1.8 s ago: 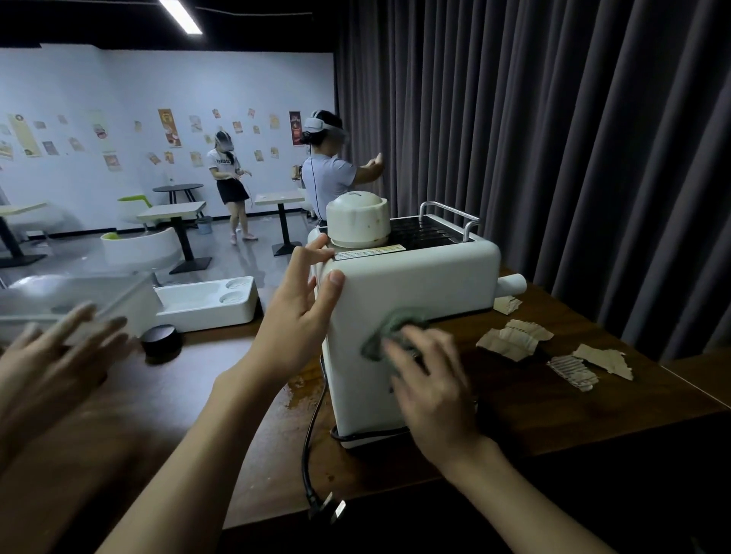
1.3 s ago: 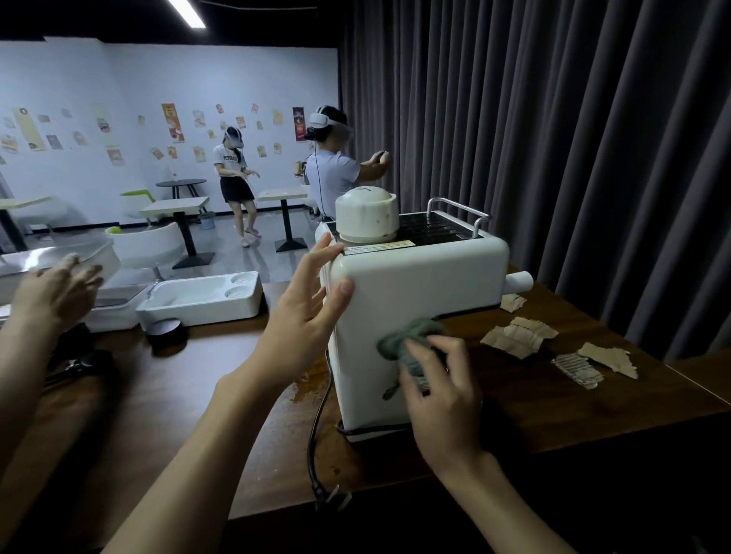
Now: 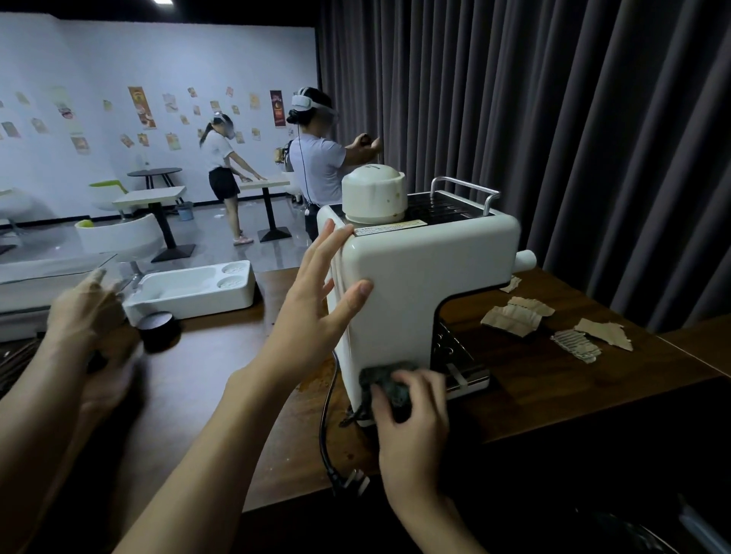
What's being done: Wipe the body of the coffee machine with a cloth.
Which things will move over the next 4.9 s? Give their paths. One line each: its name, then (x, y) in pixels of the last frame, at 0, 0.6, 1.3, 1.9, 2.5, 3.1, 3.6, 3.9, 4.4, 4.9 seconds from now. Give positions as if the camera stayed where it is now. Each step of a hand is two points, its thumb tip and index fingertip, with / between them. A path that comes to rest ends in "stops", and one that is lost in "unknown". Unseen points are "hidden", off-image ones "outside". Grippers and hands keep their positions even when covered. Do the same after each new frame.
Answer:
dark green patterned cloth: (385, 387) (388, 414) (486, 393) (468, 391) (423, 420) (423, 391) (410, 387) (392, 385) (401, 363) (408, 343)
right hand: (372, 388)/(388, 376) (383, 409)/(391, 401) (486, 389)/(493, 382) (460, 398)/(475, 384) (403, 425)/(427, 421) (403, 398)/(421, 386) (391, 390)/(418, 374) (398, 399)/(407, 374) (407, 365)/(422, 345) (407, 347)/(423, 327)

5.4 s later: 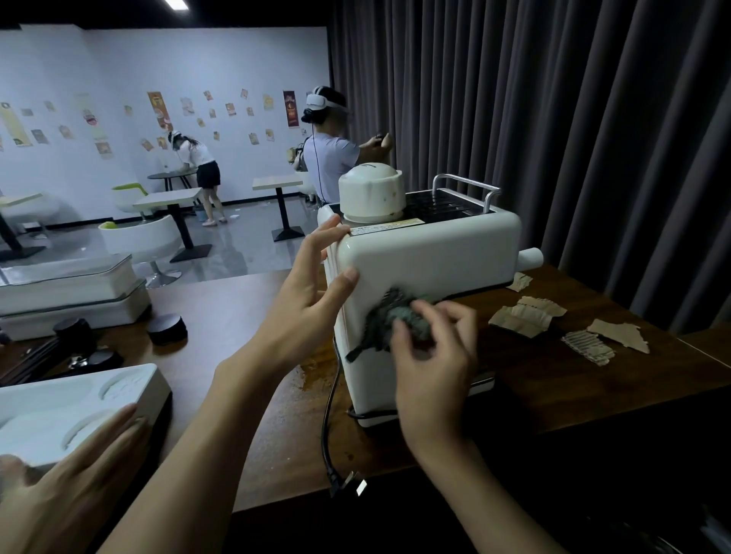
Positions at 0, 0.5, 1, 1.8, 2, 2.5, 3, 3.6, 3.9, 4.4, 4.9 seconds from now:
dark green patterned cloth: (393, 322) (388, 305) (495, 243) (408, 222) (433, 228) (379, 238) (442, 213) stops
left hand: (356, 261)/(355, 230) (344, 253)/(353, 231) (380, 274)/(358, 231) (377, 280)/(353, 231) (378, 280)/(353, 227) (371, 289)/(347, 222) (372, 190)/(354, 143) (383, 195)/(361, 175) (395, 202)/(362, 171) (386, 199)/(362, 169) (385, 202)/(357, 166)
right hand: (399, 321)/(412, 301) (368, 312)/(397, 287) (492, 241)/(516, 220) (388, 245)/(390, 213) (426, 230)/(424, 208) (397, 273)/(364, 228) (442, 205)/(435, 193) (445, 212)/(438, 196) (446, 211)/(436, 197) (447, 212)/(437, 196) (442, 216)/(436, 197)

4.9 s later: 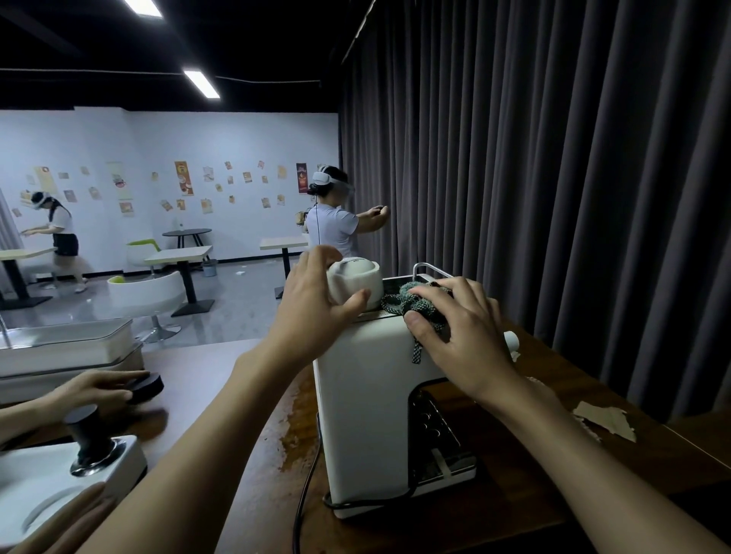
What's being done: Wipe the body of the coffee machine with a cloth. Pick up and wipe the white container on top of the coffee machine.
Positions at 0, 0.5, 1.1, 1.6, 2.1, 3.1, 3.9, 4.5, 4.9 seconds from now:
dark green patterned cloth: (412, 306) (411, 305) (413, 305) (412, 305) (413, 306) (413, 305) (420, 306) (544, 277) (649, 349)
round white cap-like container: (355, 282) (353, 281) (354, 281) (353, 280) (354, 280) (354, 279) (353, 263) (474, 261) (590, 318)
left hand: (364, 292)/(341, 260) (365, 291)/(337, 241) (368, 291)/(340, 246) (366, 291)/(338, 244) (366, 291)/(335, 246) (364, 290)/(331, 242) (362, 267)/(326, 240) (473, 270)/(436, 246) (604, 338)/(541, 278)
right hand: (412, 309)/(410, 288) (412, 308)/(411, 287) (411, 309)/(410, 287) (411, 309)/(410, 287) (411, 310)/(410, 289) (412, 309)/(409, 288) (411, 306)/(411, 285) (545, 264)/(566, 258) (635, 351)/(654, 331)

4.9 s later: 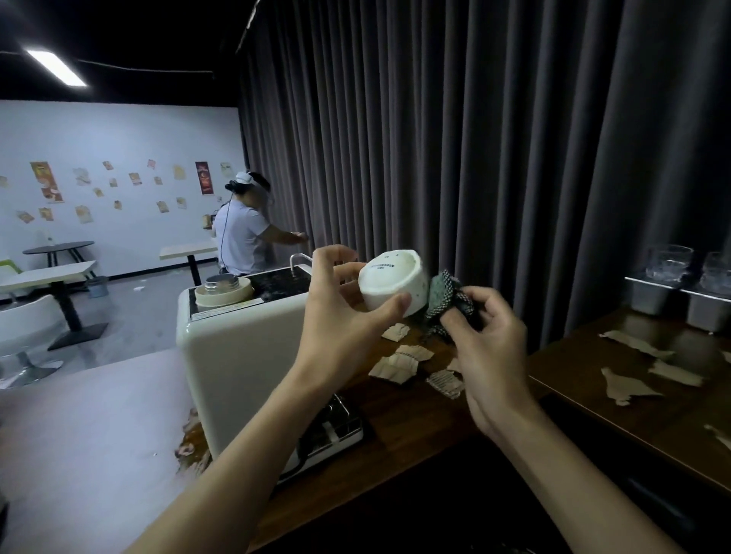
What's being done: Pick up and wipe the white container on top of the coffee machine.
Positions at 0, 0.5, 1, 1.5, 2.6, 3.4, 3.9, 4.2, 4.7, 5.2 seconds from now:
dark green patterned cloth: (448, 302) (484, 345) (529, 328) (506, 343) (468, 343) (447, 343) (457, 345) (446, 343) (460, 347) (455, 353)
round white cap-like container: (394, 282) (450, 303) (459, 326) (459, 344) (442, 360) (420, 351) (431, 364) (421, 353) (430, 353) (433, 366)
left hand: (407, 296)/(361, 254) (465, 311)/(420, 273) (481, 347)/(440, 281) (481, 369)/(439, 304) (466, 389)/(440, 320) (445, 384)/(425, 310) (453, 399)/(435, 323) (447, 383)/(421, 312) (446, 387)/(435, 311) (453, 404)/(428, 319)
right hand: (440, 304)/(449, 287) (472, 348)/(477, 338) (512, 337)/(523, 319) (475, 356)/(481, 326) (481, 356)/(452, 327) (446, 350)/(428, 327) (451, 340)/(443, 318) (443, 350)/(431, 324) (452, 351)/(442, 323) (441, 352)/(431, 325)

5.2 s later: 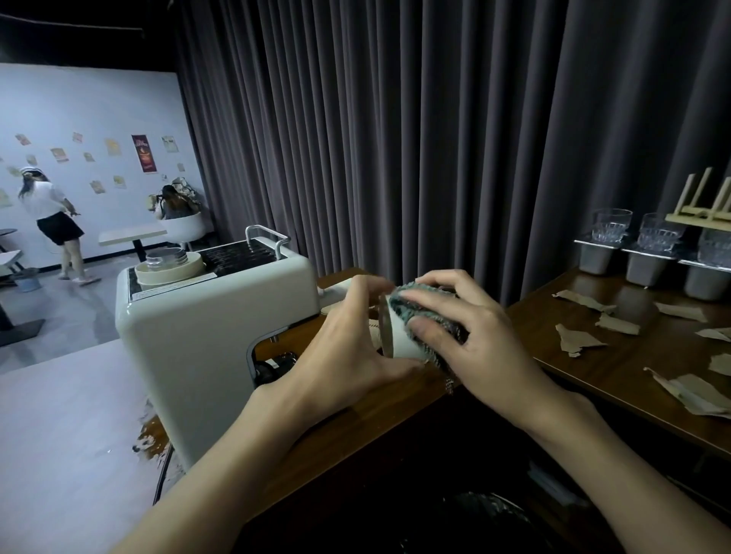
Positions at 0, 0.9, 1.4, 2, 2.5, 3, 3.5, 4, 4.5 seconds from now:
dark green patterned cloth: (425, 315) (447, 322) (461, 328) (457, 329) (452, 328) (461, 321) (448, 327) (453, 317) (469, 316)
round white cap-like container: (403, 330) (406, 319) (414, 316) (415, 319) (415, 318) (416, 314) (410, 326) (411, 323) (431, 318)
left hand: (425, 366)/(396, 283) (427, 351)/(415, 283) (430, 347)/(417, 286) (429, 344)/(423, 290) (418, 304)/(408, 292) (419, 302)/(391, 287) (433, 311)/(397, 289) (421, 312)/(415, 309) (434, 304)/(420, 305)
right hand: (411, 315)/(399, 289) (439, 288)/(425, 275) (450, 292)/(434, 268) (447, 300)/(439, 274) (438, 321)/(433, 285) (459, 300)/(453, 274) (443, 314)/(435, 286) (449, 315)/(451, 285) (469, 309)/(469, 277)

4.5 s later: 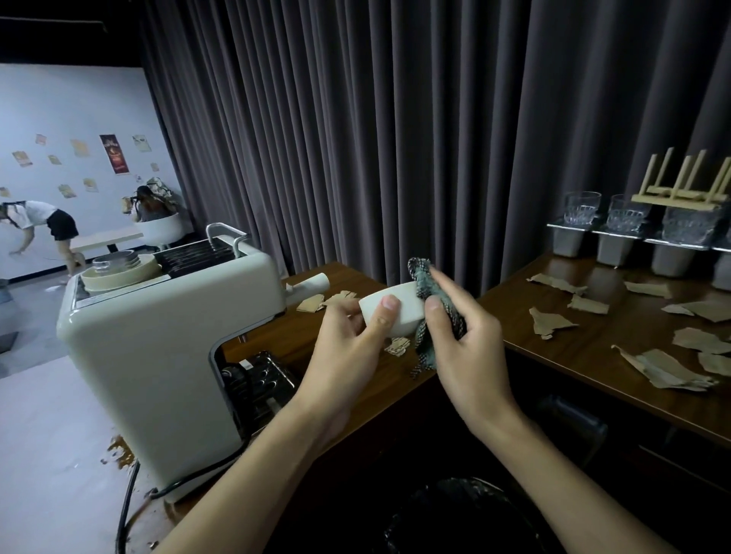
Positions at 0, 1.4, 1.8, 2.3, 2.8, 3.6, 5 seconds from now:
dark green patterned cloth: (431, 306) (531, 294) (539, 282) (522, 286) (525, 288) (510, 284) (509, 280)
round white cap-like container: (393, 310) (493, 292) (505, 288) (498, 288) (487, 282) (471, 285) (463, 282)
left hand: (392, 296)/(383, 297) (487, 271)/(482, 291) (514, 274)/(514, 293) (512, 280)/(520, 293) (515, 290)/(488, 277) (481, 286)/(452, 284) (494, 272)/(449, 280)
right hand: (430, 299)/(429, 266) (536, 281)/(533, 251) (533, 286)/(542, 248) (543, 280)/(527, 250) (529, 280)/(530, 248) (511, 282)/(510, 248) (507, 283)/(502, 259)

